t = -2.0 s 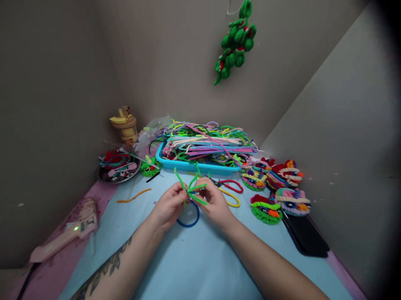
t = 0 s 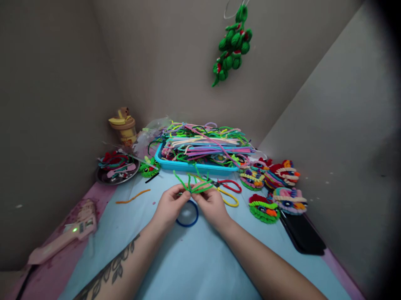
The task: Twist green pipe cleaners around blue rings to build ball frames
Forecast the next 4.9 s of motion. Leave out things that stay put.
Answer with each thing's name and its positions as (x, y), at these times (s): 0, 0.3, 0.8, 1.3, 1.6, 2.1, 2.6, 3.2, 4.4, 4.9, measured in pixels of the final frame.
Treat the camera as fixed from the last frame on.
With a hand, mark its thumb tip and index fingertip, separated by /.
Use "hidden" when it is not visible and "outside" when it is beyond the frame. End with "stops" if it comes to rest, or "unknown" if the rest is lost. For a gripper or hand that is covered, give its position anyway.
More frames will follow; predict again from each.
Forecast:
left hand: (193, 192)/(193, 188) (191, 192)/(189, 191) (189, 189)/(187, 192) (192, 192)/(189, 192) (190, 193)/(190, 192) (191, 193)/(187, 188) (194, 196)/(190, 191) (192, 195)/(188, 193) (192, 195)/(190, 191) (199, 201)/(192, 196)
right hand: (191, 193)/(190, 193) (191, 191)/(192, 194) (190, 192)/(192, 195) (191, 193)/(194, 192) (191, 192)/(195, 192) (192, 190)/(194, 193) (197, 187)/(200, 196) (192, 193)/(196, 200) (191, 193)/(195, 201) (193, 190)/(199, 198)

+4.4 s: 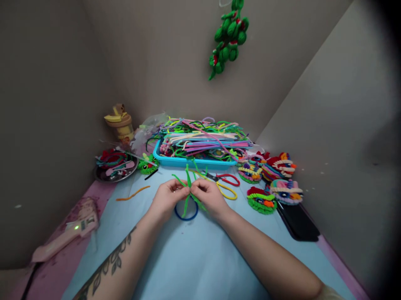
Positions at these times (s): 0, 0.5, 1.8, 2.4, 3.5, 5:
green pipe cleaner star frame: (190, 189) (193, 190) (187, 190) (190, 196) (176, 178) (195, 202)
left hand: (191, 189)/(189, 186) (197, 195)/(191, 190) (188, 192)/(183, 198) (191, 196)/(189, 200) (179, 176)/(176, 182) (197, 203)/(189, 209)
right hand: (190, 187)/(194, 195) (192, 184)/(198, 192) (193, 188)/(191, 188) (198, 179)/(193, 175) (189, 192)/(191, 197) (198, 181)/(197, 183)

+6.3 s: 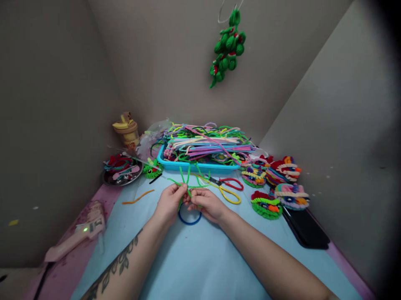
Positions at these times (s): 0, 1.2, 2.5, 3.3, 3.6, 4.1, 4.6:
green pipe cleaner star frame: (187, 189) (197, 186) (205, 178) (192, 191) (191, 192) (197, 201) (196, 202)
left hand: (190, 184)/(187, 193) (186, 183)/(184, 183) (198, 195)/(195, 202) (192, 190)/(192, 192) (193, 193)/(189, 198) (199, 202)/(194, 207) (199, 202)/(193, 206)
right hand: (189, 200)/(195, 204) (196, 186)/(199, 189) (205, 176)/(206, 180) (192, 192)/(194, 189) (193, 193)/(195, 187) (198, 190)/(196, 192) (197, 188)/(196, 193)

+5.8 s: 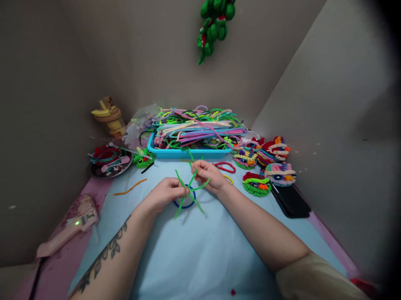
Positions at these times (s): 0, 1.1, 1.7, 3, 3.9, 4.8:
green pipe cleaner star frame: (189, 190) (182, 175) (185, 176) (184, 176) (185, 176) (188, 173)
left hand: (189, 191)/(184, 196) (183, 178)/(181, 177) (183, 176)/(182, 178) (186, 180)/(182, 184) (186, 179)/(182, 183) (180, 171)/(181, 175)
right hand: (196, 169)/(196, 171) (189, 171)/(186, 170) (185, 176)/(188, 181) (184, 179)/(183, 181) (185, 178)/(184, 183) (187, 173)/(190, 179)

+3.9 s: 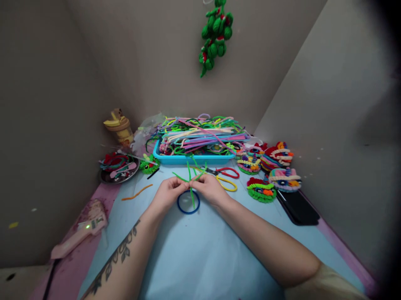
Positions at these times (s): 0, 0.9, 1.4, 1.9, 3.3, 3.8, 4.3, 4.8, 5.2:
green pipe cleaner star frame: (190, 182) (192, 178) (195, 178) (195, 175) (181, 177) (185, 179) (184, 183) (177, 178) (173, 177)
left hand: (190, 184)/(187, 188) (185, 177)/(186, 180) (185, 182)/(179, 189) (176, 174)/(176, 175) (182, 178)/(180, 183) (185, 181)/(184, 186) (186, 181)/(182, 190) (179, 178)/(176, 185) (175, 176)/(174, 181)
right hand: (190, 183)/(189, 188) (192, 178)/(194, 184) (197, 177)/(196, 179) (194, 175)/(197, 180) (194, 181)/(195, 183) (188, 183)/(188, 179) (186, 187)/(187, 188) (186, 189)/(185, 189) (186, 192)/(186, 190)

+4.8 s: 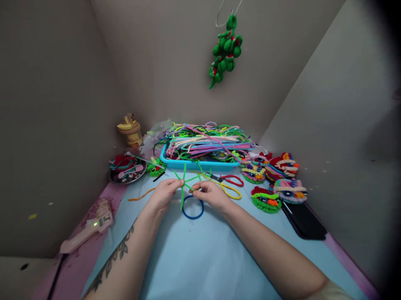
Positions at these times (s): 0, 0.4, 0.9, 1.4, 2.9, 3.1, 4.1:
green pipe cleaner star frame: (184, 182) (179, 181) (183, 183) (193, 177) (182, 182) (179, 179) (197, 176)
left hand: (185, 181)/(183, 188) (182, 180)/(180, 184) (186, 182)/(179, 190) (186, 177)/(183, 176) (184, 180)/(178, 189) (182, 179)/(177, 187) (188, 181)/(178, 164)
right hand: (192, 193)/(191, 193) (193, 196)/(192, 194) (205, 175)/(200, 173) (202, 179)/(201, 184) (196, 193)/(198, 193) (197, 190)/(198, 190) (201, 180)/(200, 182)

